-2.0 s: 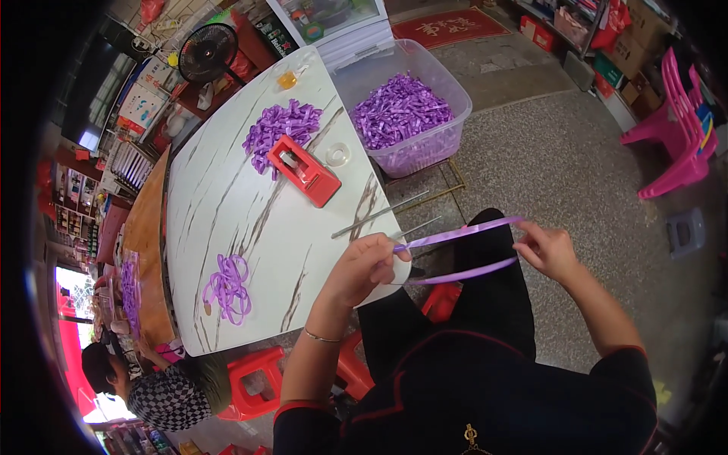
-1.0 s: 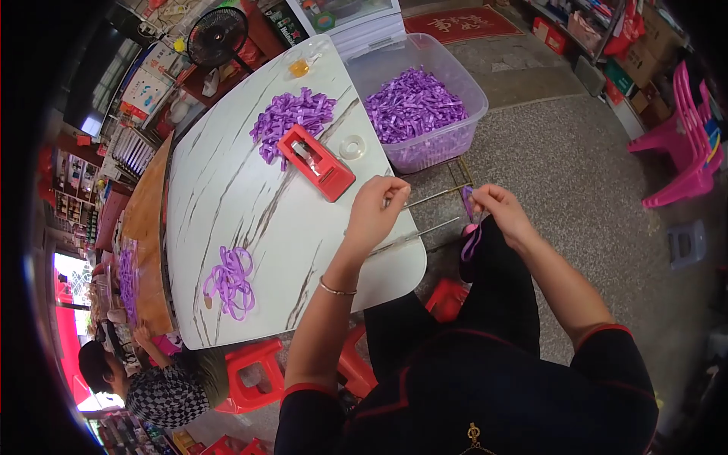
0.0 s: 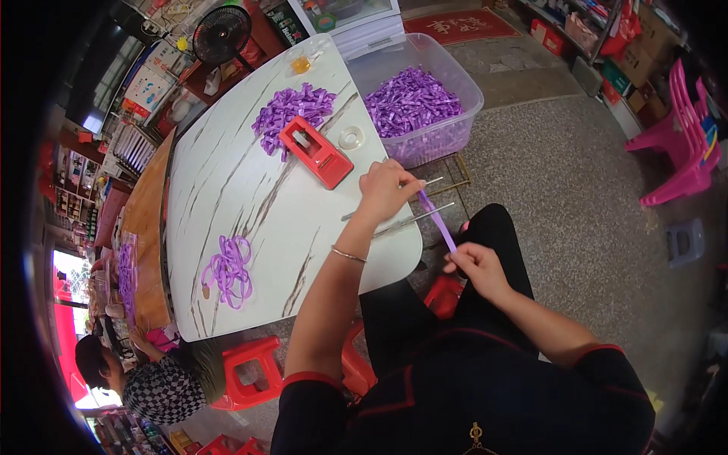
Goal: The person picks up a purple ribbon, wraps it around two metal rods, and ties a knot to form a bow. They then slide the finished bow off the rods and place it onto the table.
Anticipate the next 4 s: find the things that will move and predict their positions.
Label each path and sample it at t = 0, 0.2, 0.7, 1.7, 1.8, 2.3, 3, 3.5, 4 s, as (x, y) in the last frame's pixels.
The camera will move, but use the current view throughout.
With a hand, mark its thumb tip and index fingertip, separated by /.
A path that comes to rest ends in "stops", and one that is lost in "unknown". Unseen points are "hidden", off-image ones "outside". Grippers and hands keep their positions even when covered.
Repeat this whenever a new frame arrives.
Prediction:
purple ribbon: (438, 221) (445, 251) (452, 263) (399, 141) (402, 147) (422, 204) (408, 169) (428, 221) (433, 217)
left hand: (421, 187)/(413, 187) (418, 183)/(414, 185) (416, 180)/(413, 184) (412, 187)/(410, 191) (408, 182)/(406, 184) (408, 177)/(402, 179) (406, 179)/(406, 176) (418, 191)/(413, 189) (416, 188)/(410, 188)
right hand: (453, 251)/(448, 256) (471, 323)/(470, 325) (480, 347)/(483, 344) (382, 71)/(365, 83) (378, 84)/(366, 94) (415, 174)/(411, 182) (388, 123)/(382, 122) (445, 252)/(440, 252) (461, 248)/(444, 238)

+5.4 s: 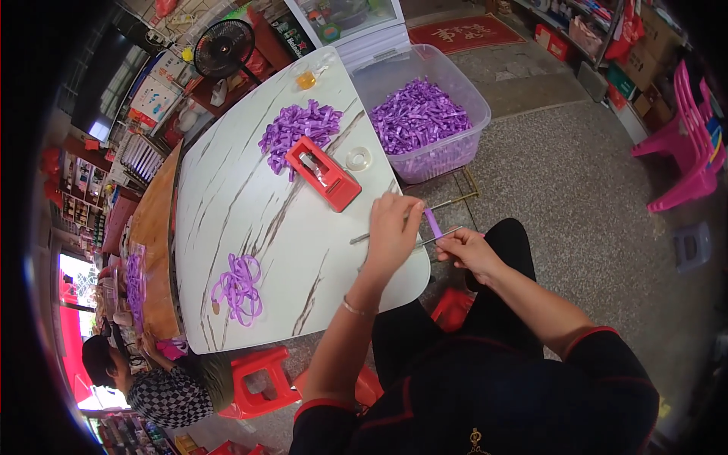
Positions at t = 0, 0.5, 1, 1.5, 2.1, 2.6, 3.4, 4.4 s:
left hand: (422, 210)/(420, 202) (433, 256)/(445, 237) (429, 266)/(444, 239) stops
right hand: (439, 239)/(440, 243) (441, 240)/(441, 248) (344, 161)/(347, 161) (315, 169)/(322, 175) (346, 195)/(353, 197) (393, 194)/(403, 198) (436, 225)/(443, 214) (451, 210)/(443, 217)

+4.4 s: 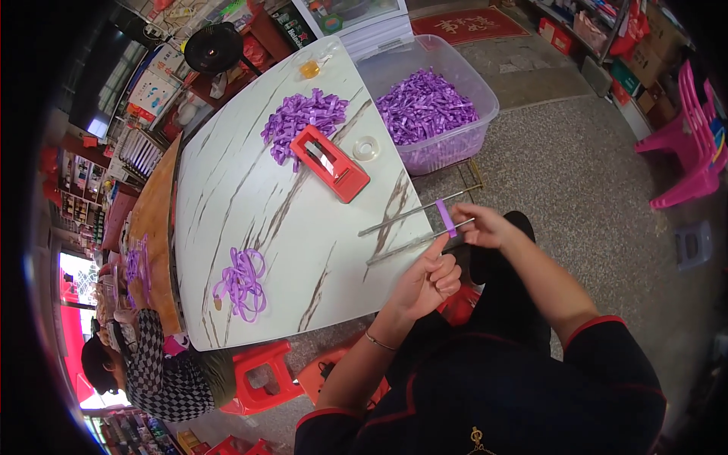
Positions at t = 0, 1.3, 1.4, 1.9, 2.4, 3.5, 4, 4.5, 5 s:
purple ribbon: (446, 217) (444, 218) (444, 218) (444, 219) (444, 219) (445, 218) (447, 219) (447, 221) (492, 228)
right hand: (460, 202)/(452, 209) (457, 202)/(448, 219) (455, 210)/(451, 218) (455, 214)/(446, 222) (437, 220)/(432, 228) (447, 214)/(455, 220) (438, 214)/(424, 216) (444, 207)/(433, 216) (487, 212)/(476, 228)

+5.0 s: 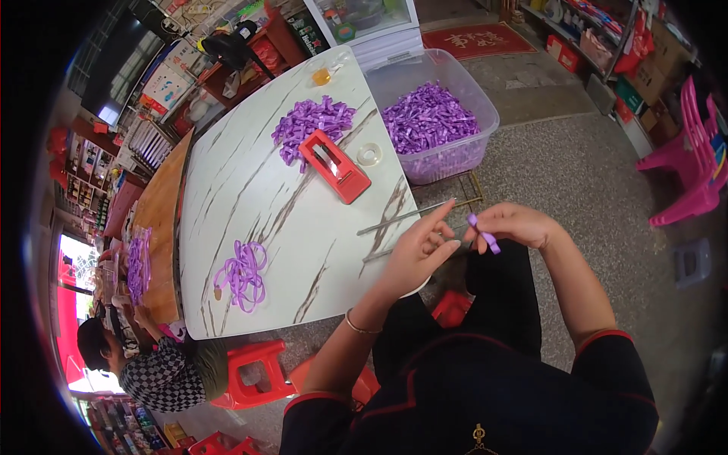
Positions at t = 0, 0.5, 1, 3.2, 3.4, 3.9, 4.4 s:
purple ribbon: (483, 233) (406, 246) hidden hidden hidden hidden hidden
purple ribbon: hidden hidden hidden (536, 133) (505, 117) (483, 241) (493, 230)
bunch of loose purple ribbons: (243, 274) (243, 274) (284, 241) (316, 237) stops
left hand: (450, 245)/(449, 205) (392, 257)/(387, 237) (313, 248)/(281, 237) (460, 245)/(473, 216) (458, 249)/(468, 227) (475, 242)/(487, 258) (467, 238)/(487, 248)
right hand: (479, 217)/(468, 232) (414, 250)/(422, 249) (285, 111)/(298, 101) outside/(610, 56) (568, 57)/(564, 65) (494, 245)/(485, 237) (509, 230)/(504, 219)

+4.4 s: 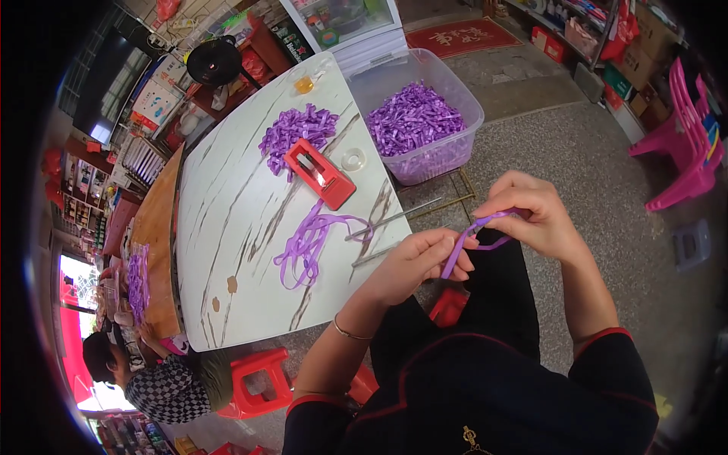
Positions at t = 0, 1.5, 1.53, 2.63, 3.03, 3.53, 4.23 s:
purple ribbon: (474, 227) (461, 227) (462, 226) (468, 229) (426, 287) (446, 281) (436, 198)
left hand: (449, 236)/(471, 245) (442, 175)/(453, 180) (440, 169)/(452, 175) (400, 264)/(402, 272) (423, 284)/(425, 289) (437, 288)/(440, 285) (401, 205)/(404, 197)
right hand: (491, 226)/(484, 215) (480, 280)/(474, 282) (485, 282)/(479, 283) (531, 231)/(525, 211) (450, 287)/(446, 272) (459, 282)/(463, 287) (445, 204)/(445, 208)

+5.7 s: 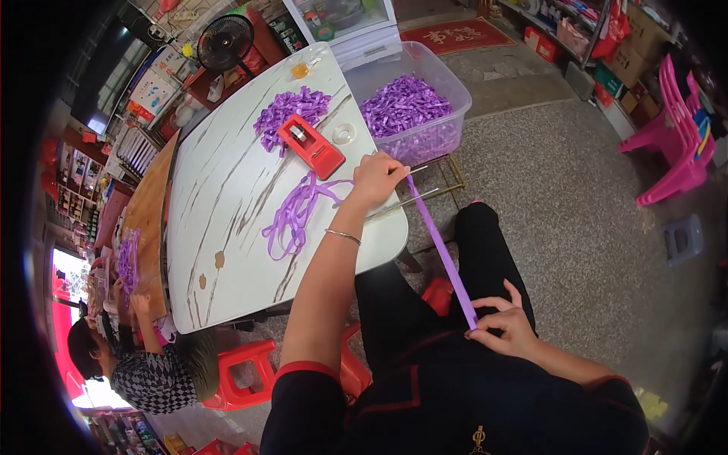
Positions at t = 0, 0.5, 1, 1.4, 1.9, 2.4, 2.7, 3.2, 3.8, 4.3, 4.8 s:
purple ribbon: (441, 249) (444, 249) (443, 231) (389, 135) (419, 205) (422, 208) (407, 172) (417, 197) (416, 191) (414, 190) (411, 187)
left hand: (406, 172)/(400, 175) (408, 170)/(398, 172) (410, 175)/(405, 180) (401, 175)/(397, 175) (404, 177)/(401, 177) (406, 180)/(403, 181) (393, 167)/(396, 167) (409, 179)/(405, 180) (405, 176)/(405, 172) (409, 216)/(423, 217) (404, 218)/(418, 202)
right hand: (473, 335)/(475, 334) (474, 334)/(470, 337) (482, 307)/(466, 279) (364, 72)/(362, 86) (428, 205)/(429, 219) (439, 230)/(432, 231) (396, 136)/(393, 148) (426, 210)/(423, 217) (423, 211)/(424, 215) (421, 208)/(423, 215) (416, 175)/(420, 189)

